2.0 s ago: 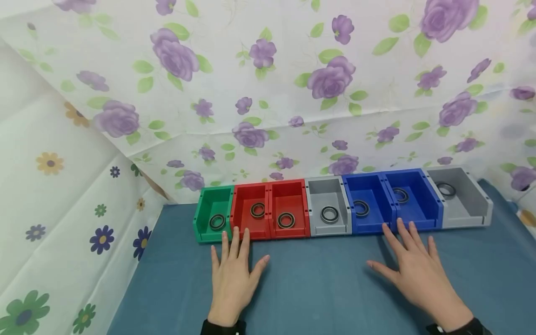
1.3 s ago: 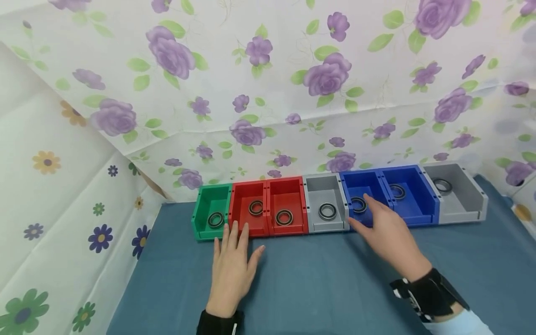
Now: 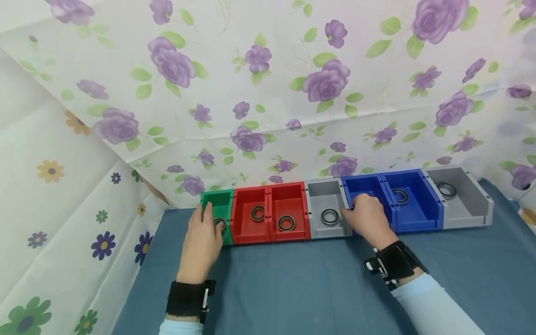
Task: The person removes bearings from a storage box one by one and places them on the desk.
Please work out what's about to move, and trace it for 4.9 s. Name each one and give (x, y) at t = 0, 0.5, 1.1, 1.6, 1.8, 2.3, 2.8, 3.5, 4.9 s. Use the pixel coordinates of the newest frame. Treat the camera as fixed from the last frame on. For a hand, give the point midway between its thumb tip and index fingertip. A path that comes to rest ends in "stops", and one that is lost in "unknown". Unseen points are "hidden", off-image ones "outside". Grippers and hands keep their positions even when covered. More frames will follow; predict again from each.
black and silver ring bearing: (219, 225) (219, 225) (219, 225) (220, 223) (220, 222) (221, 222) (221, 223) (204, 212) (213, 252)
left hand: (215, 212) (219, 210) (220, 216) (223, 223) (222, 225) (222, 225) (222, 226) (214, 206) (220, 245)

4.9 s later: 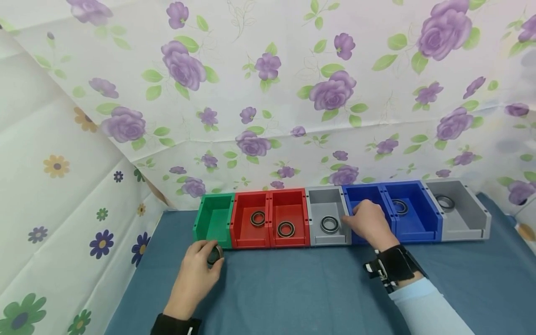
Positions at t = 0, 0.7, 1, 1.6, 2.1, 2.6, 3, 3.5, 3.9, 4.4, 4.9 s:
black and silver ring bearing: (213, 255) (216, 260) (217, 259) (216, 263) (215, 260) (214, 262) stops
left hand: (220, 248) (221, 254) (222, 254) (220, 259) (221, 251) (239, 219) (251, 212) (257, 212) (260, 212) (262, 214) (264, 217)

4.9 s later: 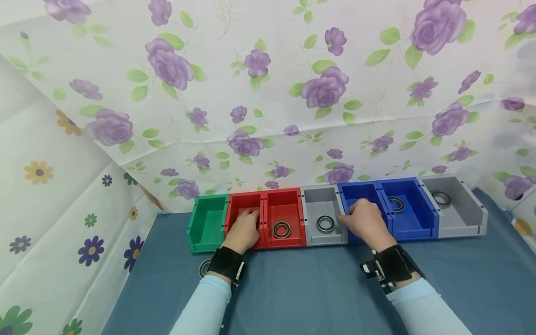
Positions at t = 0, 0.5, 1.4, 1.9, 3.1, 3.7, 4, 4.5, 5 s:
black and silver ring bearing: (257, 222) (255, 223) (250, 221) (245, 214) (232, 248) (234, 265) stops
left hand: (259, 217) (257, 223) (251, 219) (247, 209) (239, 244) (239, 261) stops

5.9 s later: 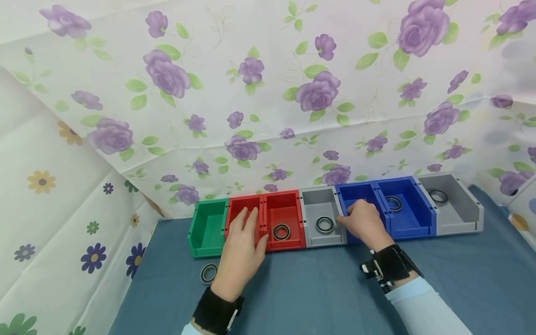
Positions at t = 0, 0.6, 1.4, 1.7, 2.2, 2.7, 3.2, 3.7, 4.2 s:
black and silver ring bearing: (281, 233) (281, 233) hidden hidden hidden hidden hidden (283, 218) (271, 214)
left hand: (260, 222) (283, 220) (289, 222) (290, 222) (291, 231) (291, 229) (290, 223) (285, 213) (276, 208)

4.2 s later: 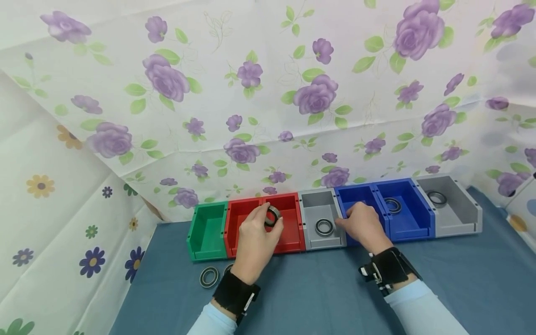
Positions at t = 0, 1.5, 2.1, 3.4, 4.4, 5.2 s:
black and silver ring bearing: (271, 216) (257, 254) (265, 272) stops
left hand: (275, 210) (262, 247) (268, 266) (266, 264) (274, 254) (316, 217)

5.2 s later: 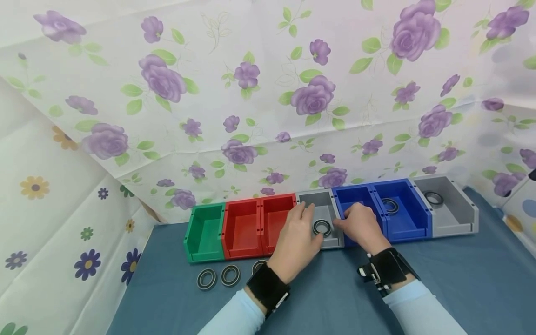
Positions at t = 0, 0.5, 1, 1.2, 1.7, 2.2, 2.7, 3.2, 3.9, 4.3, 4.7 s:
black and silver ring bearing: (322, 228) hidden hidden hidden hidden hidden hidden hidden (317, 206) (309, 207) (291, 207)
left hand: (313, 218) (327, 215) (327, 217) (326, 219) (327, 226) (325, 226) (326, 225) (325, 223) (322, 207) (315, 202) (299, 204)

